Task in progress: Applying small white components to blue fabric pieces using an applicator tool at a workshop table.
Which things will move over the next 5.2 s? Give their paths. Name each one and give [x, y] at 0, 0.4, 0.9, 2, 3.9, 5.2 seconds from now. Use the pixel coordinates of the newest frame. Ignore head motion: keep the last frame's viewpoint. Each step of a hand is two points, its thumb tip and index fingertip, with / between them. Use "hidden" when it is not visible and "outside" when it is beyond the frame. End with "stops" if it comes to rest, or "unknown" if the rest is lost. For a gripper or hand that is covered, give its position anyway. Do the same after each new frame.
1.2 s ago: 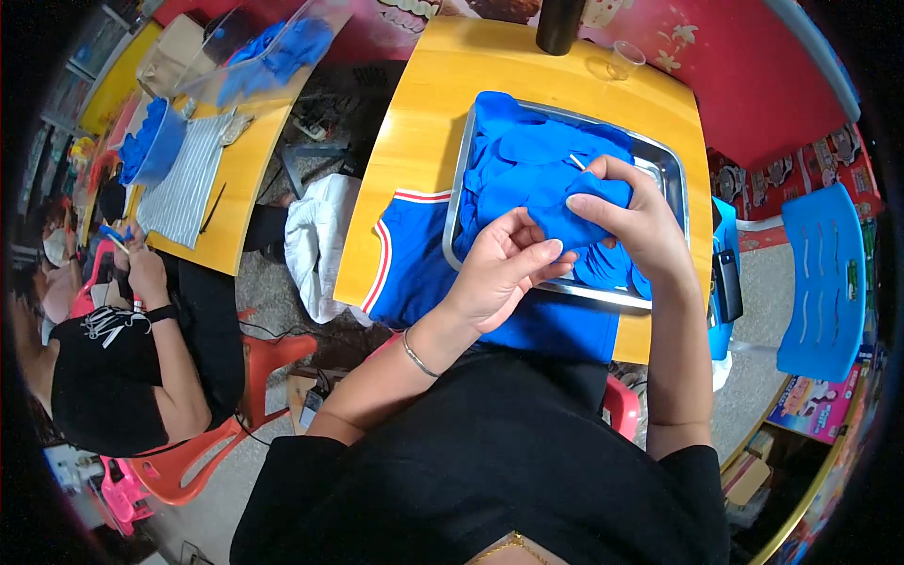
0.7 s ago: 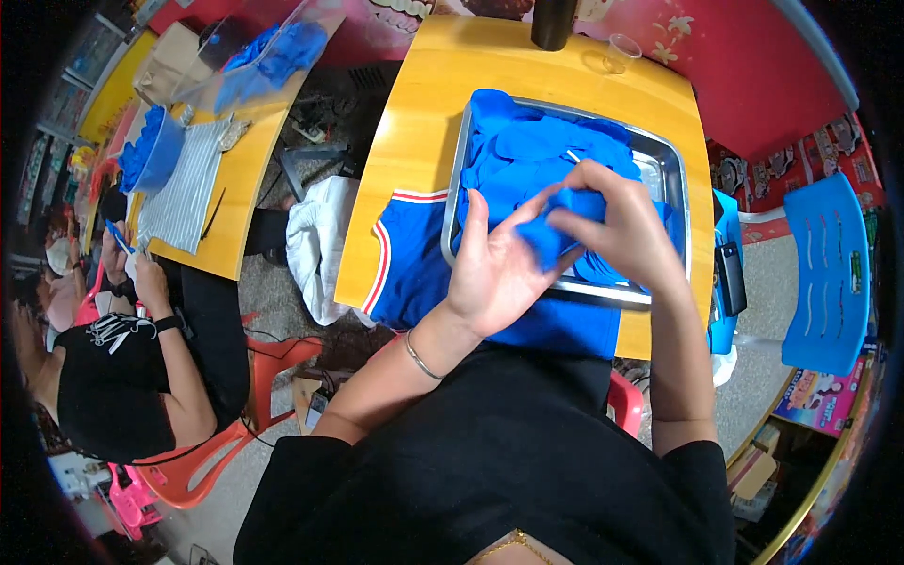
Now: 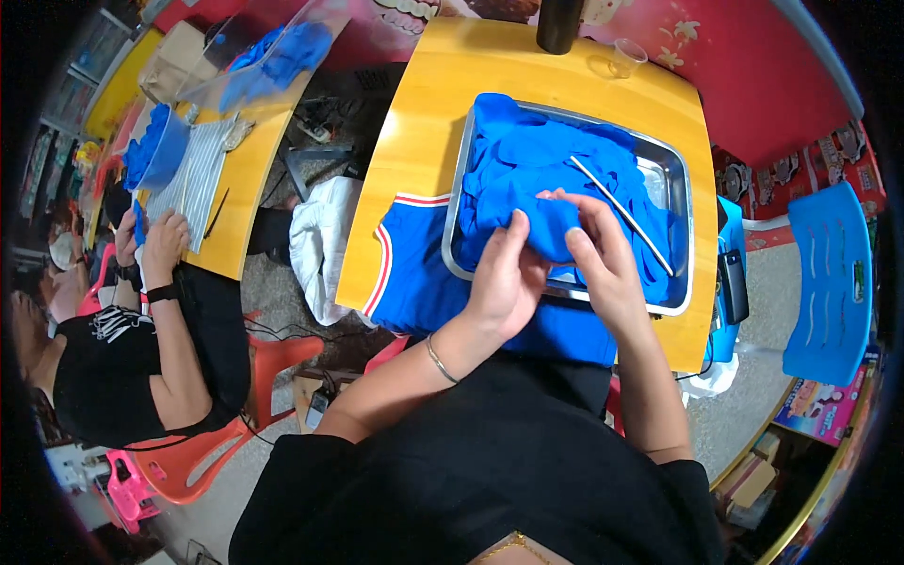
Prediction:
blue fabric piece: [548, 227] [519, 253] [505, 240] [509, 237] [557, 228] [586, 279]
thin white stick: [623, 212] [619, 207] [593, 244] [554, 257] [621, 212] [621, 212]
left hand: [515, 208]/[546, 198] [499, 210]/[530, 204] [475, 201]/[518, 190] [508, 212]/[512, 180] [482, 198]/[556, 191] [554, 281]/[565, 266]
right hand: [575, 221]/[575, 202] [639, 228]/[643, 219] [640, 260]/[638, 247] [585, 280]/[580, 261] [574, 234]/[584, 213] [620, 288]/[618, 267]

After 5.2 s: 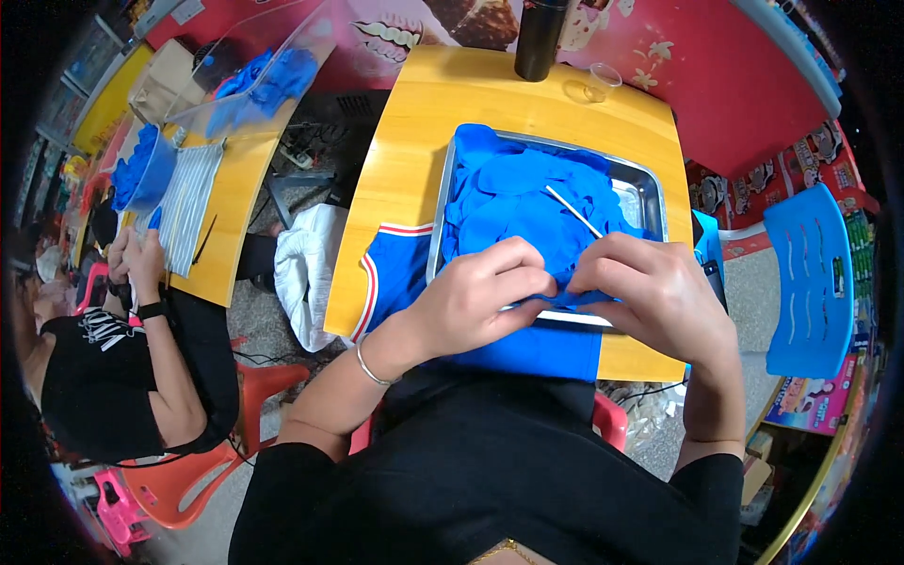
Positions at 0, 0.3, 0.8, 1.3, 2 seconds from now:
blue fabric piece: [565, 298] [561, 306] [563, 325] [567, 324] [571, 332]
left hand: [536, 301]/[545, 287] [542, 308]/[542, 296] [544, 336]/[533, 324] [546, 343]/[541, 330] [551, 331]/[558, 315]
right hand: [598, 305]/[595, 286] [605, 310]/[597, 294] [605, 329]/[601, 316] [606, 338]/[598, 329] [622, 340]/[615, 327]

